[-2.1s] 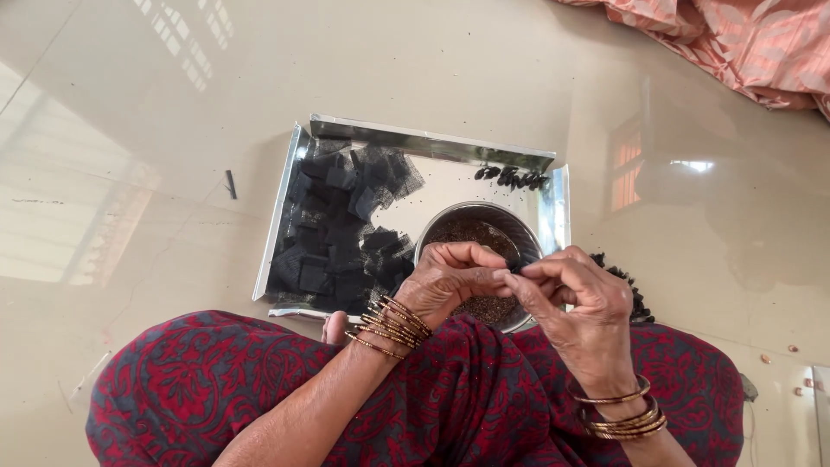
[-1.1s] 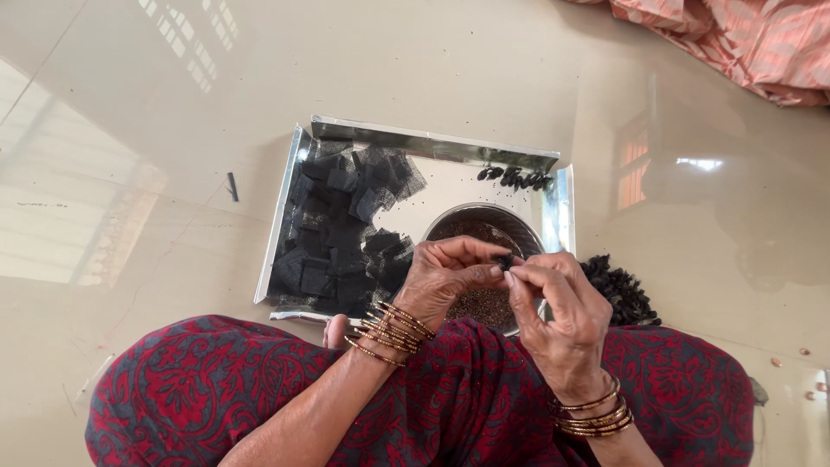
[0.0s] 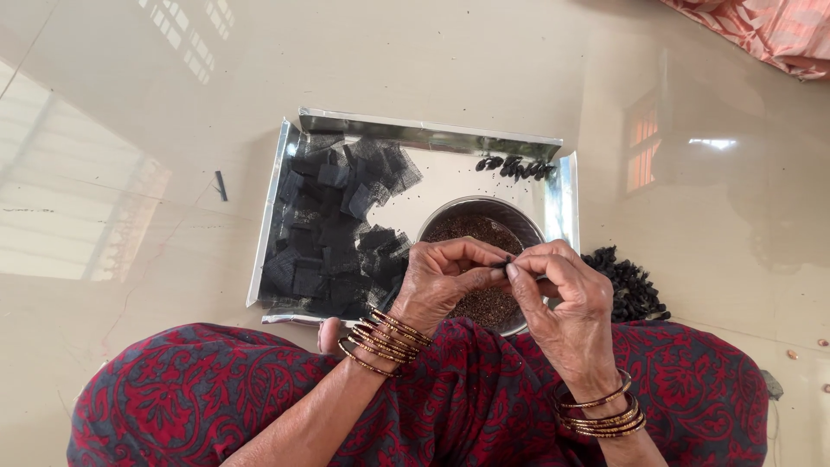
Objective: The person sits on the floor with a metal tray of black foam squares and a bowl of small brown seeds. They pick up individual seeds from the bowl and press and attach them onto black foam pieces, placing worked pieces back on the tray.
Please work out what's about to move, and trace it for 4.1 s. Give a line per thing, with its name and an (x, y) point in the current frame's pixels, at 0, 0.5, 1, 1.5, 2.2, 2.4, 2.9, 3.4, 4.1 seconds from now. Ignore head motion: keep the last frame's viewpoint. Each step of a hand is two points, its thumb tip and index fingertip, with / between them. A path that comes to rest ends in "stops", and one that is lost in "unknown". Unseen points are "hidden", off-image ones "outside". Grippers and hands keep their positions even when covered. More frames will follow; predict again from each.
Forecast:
black mesh square: (506, 263) (500, 264) (499, 276) (498, 274) (479, 286) (482, 283) hidden hidden hidden
left hand: (496, 274)/(500, 262) (495, 274)/(499, 265) (500, 282)/(501, 275) (497, 281)/(491, 275) (477, 286)/(474, 284) (476, 283)/(472, 283) (472, 259)/(473, 250) (494, 288)/(503, 279) (498, 310)/(502, 296)
right hand: (510, 269)/(514, 269) (508, 268)/(517, 262) (504, 263)/(519, 264) (506, 278)/(504, 271) (477, 305)/(476, 284) (478, 292)/(480, 278) (490, 286)/(491, 284) (514, 297)/(508, 289) (532, 325)/(514, 300)

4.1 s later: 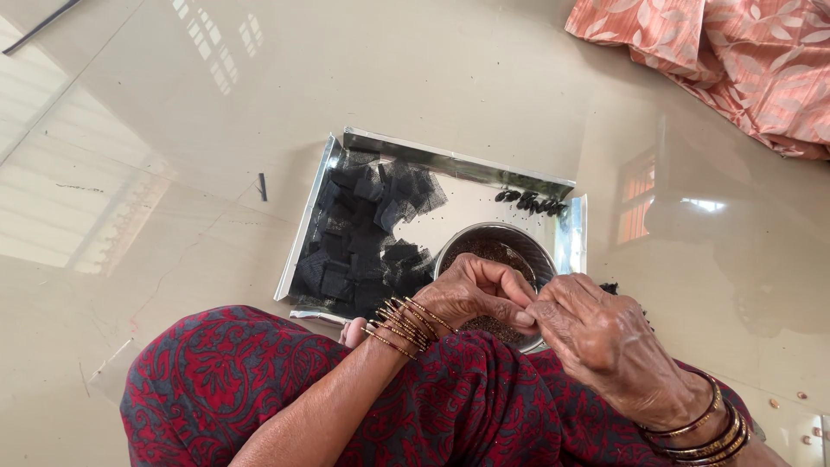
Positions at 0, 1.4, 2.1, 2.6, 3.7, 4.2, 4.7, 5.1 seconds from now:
black mesh square: hidden (559, 368) (551, 336) hidden (563, 351) (557, 345) (551, 339) (546, 334)
left hand: (522, 318)/(526, 306) (546, 366)/(546, 363) (546, 333)/(538, 340) (534, 358)/(538, 359) (547, 354)/(549, 348) (530, 379)/(531, 380) (543, 363)/(560, 346) (536, 341)/(533, 335)
right hand: (553, 335)/(539, 309) (560, 356)/(567, 381) (568, 356)/(581, 316) (591, 401)/(558, 347) (576, 351)/(572, 379) (578, 412)/(549, 371) (569, 350)/(568, 366) (567, 333)/(576, 330)

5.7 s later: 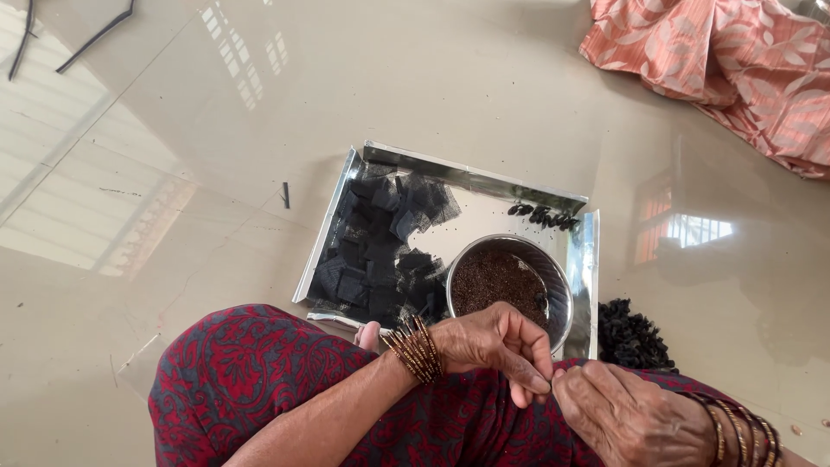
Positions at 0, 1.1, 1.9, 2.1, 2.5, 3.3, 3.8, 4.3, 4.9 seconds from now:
black mesh square: hidden hidden (533, 345) (531, 350) (555, 253) hidden hidden hidden hidden
black mesh square: hidden hidden hidden hidden hidden hidden (447, 255) (488, 274) (499, 275)
left hand: (540, 383)/(546, 380) (520, 377)/(558, 327) (519, 341)/(519, 335) (528, 351)/(518, 346) (463, 263)/(462, 246) (432, 269)/(433, 266) (445, 243)/(442, 239) (476, 235)/(468, 259) (482, 260)/(479, 264)
right hand: (595, 426)/(562, 379) (564, 331)/(557, 348) (550, 353)/(534, 327) (537, 345)/(539, 341) (566, 247)/(568, 256) (577, 229)/(587, 230) (559, 318)/(554, 317) (504, 291)/(501, 290) (525, 266)/(518, 270)

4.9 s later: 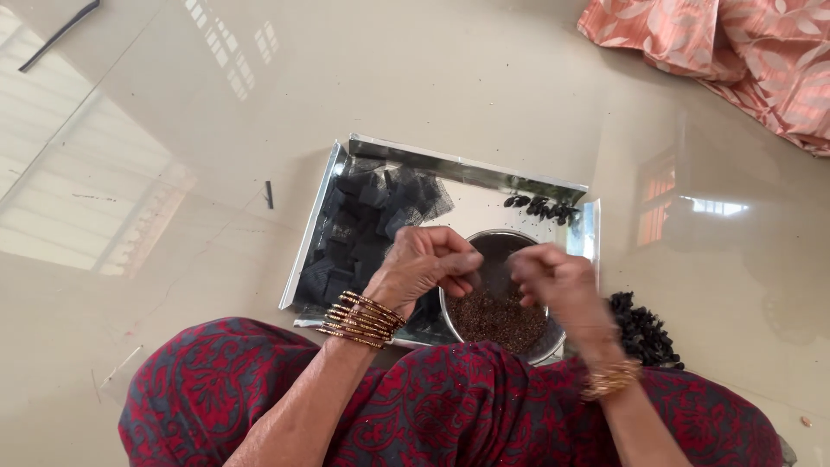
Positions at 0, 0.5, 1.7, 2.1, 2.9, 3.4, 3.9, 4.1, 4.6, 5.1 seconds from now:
black mesh square: (494, 270) (469, 235) (496, 284) (500, 292) (499, 292) (505, 294) stops
left hand: (476, 255)/(473, 259) (458, 239)/(465, 240) (486, 271)/(490, 275) (488, 277)/(491, 281) (488, 279)/(491, 284) (494, 279)/(496, 281) (495, 281)/(494, 283) (494, 280)/(495, 282) (490, 279)/(494, 280) (492, 286)/(492, 286)
right hand: (522, 260)/(515, 263) (488, 326)/(487, 323) (513, 267)/(530, 267) (534, 286)/(518, 278) (540, 279)/(532, 270) (521, 293)/(515, 289) (518, 300)/(511, 291) (519, 298)/(514, 291) (533, 287)/(525, 281) (532, 284)/(522, 284)

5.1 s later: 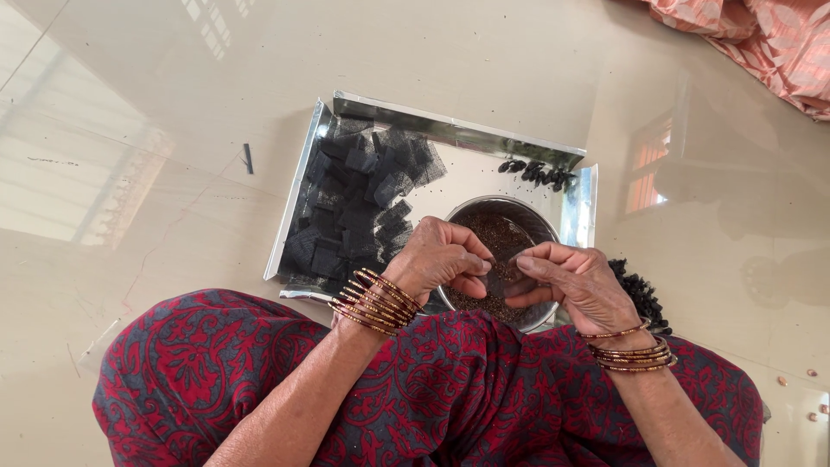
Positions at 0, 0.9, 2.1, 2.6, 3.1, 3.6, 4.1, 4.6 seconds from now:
black mesh square: (504, 274) (510, 272) (509, 258) (505, 264) (500, 268) (500, 272) (491, 277) hidden
left hand: (486, 264)/(487, 264) (490, 260)/(496, 253) (500, 254)/(498, 251) (502, 261)/(501, 262) (485, 265)/(494, 259) (488, 270)/(497, 254) (487, 263)/(484, 249) (512, 265)/(518, 258)
right hand: (529, 262)/(518, 262) (540, 273)/(530, 266) (541, 277)/(526, 253) (517, 269)/(515, 264) (504, 271)/(509, 256) (516, 276)/(510, 266) (498, 284)/(508, 285) (526, 267)/(529, 262)

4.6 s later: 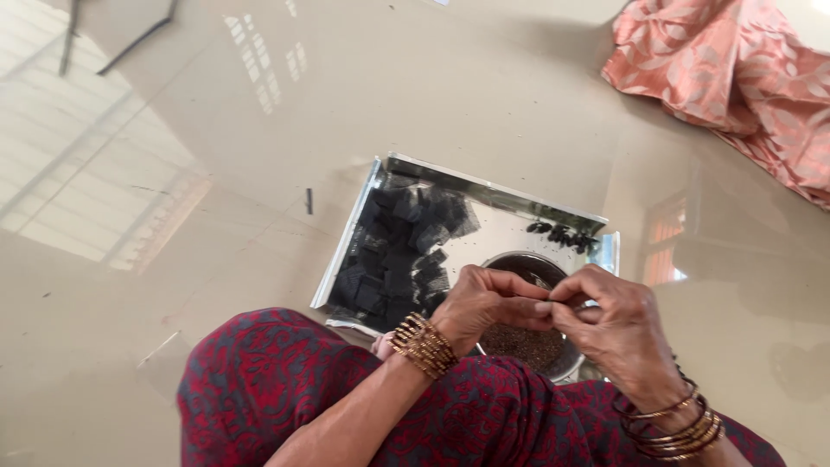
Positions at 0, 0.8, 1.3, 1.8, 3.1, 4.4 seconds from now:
left hand: (539, 304)/(544, 299) (547, 323)/(545, 322) (540, 337)/(537, 339) (536, 364)/(543, 364) (580, 419)/(582, 401) (553, 398)/(575, 386)
right hand: (552, 307)/(555, 302) (562, 332)/(556, 325) (602, 384)/(554, 334) (601, 413)/(557, 369) (601, 384)/(600, 386) (590, 389)/(586, 388)

